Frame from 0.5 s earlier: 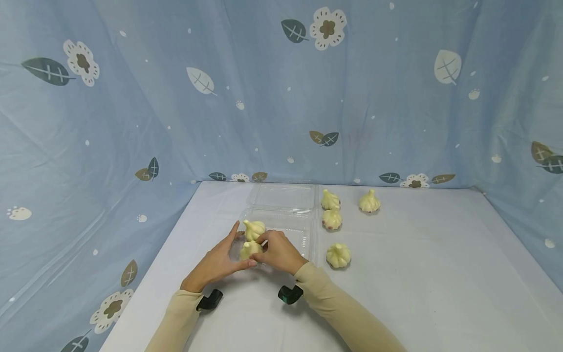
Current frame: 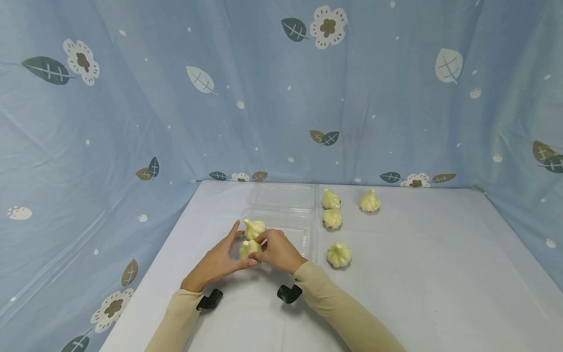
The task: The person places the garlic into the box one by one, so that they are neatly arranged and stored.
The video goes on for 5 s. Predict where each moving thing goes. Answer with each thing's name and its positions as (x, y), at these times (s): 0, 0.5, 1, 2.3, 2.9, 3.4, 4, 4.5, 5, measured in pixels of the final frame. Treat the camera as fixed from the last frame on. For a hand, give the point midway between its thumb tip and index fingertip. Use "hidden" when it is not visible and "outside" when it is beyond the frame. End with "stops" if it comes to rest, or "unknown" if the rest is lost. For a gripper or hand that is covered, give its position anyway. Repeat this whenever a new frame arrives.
right hand: (248, 255) (247, 255) (250, 250) (289, 211) (323, 197) (360, 180) (380, 179) (381, 186) (380, 193)

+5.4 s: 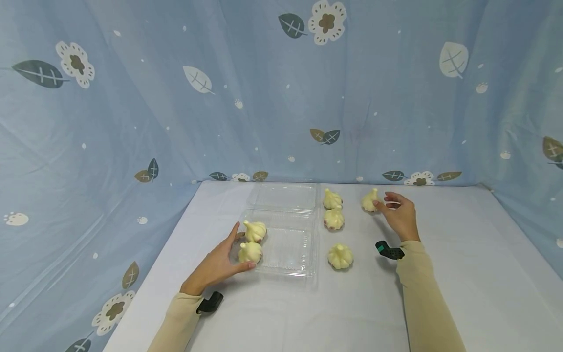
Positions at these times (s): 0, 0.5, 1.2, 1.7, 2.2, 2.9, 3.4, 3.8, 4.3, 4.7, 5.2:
pale yellow garlic bulb: (372, 201) (373, 201) (373, 201) (372, 201) (373, 200) (372, 199) (371, 196) (369, 192) (365, 188) (361, 185) (354, 184)
right hand: (381, 198) (378, 200) (375, 202) (375, 202) (375, 202) (375, 201) (374, 197) (372, 193) (369, 189) (364, 187) (356, 186)

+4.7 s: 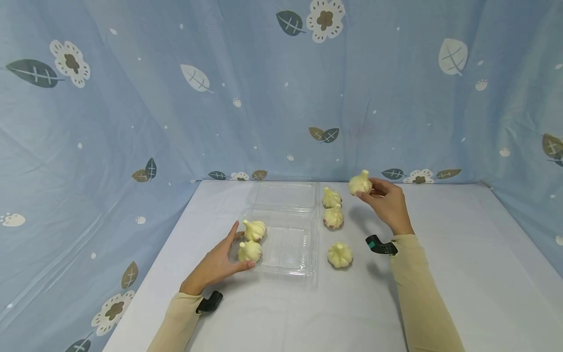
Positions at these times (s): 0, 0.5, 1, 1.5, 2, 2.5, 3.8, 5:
pale yellow garlic bulb: (360, 184) (353, 183) (346, 183) (340, 183) (336, 185) (331, 187) (295, 190) (278, 205)
right hand: (363, 186) (356, 185) (350, 184) (342, 185) (338, 186) (334, 188) (296, 193) (276, 209)

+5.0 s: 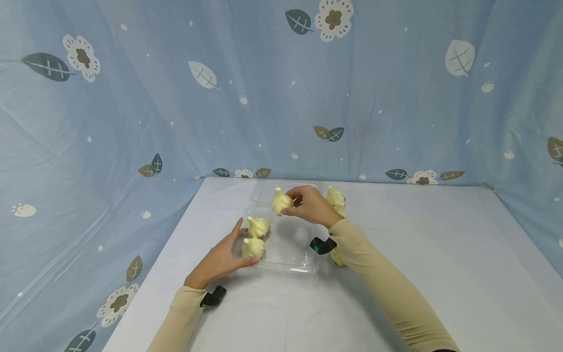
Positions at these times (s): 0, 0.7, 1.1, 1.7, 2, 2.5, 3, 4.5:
pale yellow garlic bulb: (282, 202) (277, 211) (276, 213) (275, 219) (276, 222) (277, 226) (278, 228) (278, 231)
right hand: (280, 207) (275, 217) (274, 220) (274, 226) (275, 228) (276, 231) (277, 232) (278, 222)

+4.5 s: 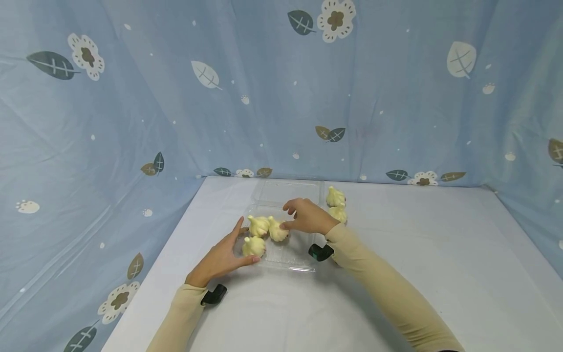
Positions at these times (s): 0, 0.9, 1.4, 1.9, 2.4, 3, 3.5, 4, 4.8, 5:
right hand: (279, 221) (299, 208) (320, 210) (339, 212) (346, 219) (347, 226) (344, 234) (345, 240) (345, 250) (344, 252)

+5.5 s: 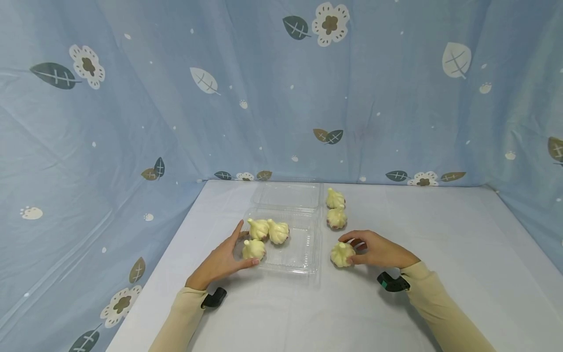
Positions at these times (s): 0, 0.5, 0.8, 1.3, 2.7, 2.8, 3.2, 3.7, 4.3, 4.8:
pale yellow garlic bulb: (343, 254) (343, 253) (344, 253) (344, 250) (343, 241) (343, 241) (342, 239) (339, 235) (333, 233) (326, 231)
right hand: (342, 255) (342, 254) (342, 253) (343, 249) (342, 241) (342, 241) (341, 238) (338, 235) (332, 232) (325, 231)

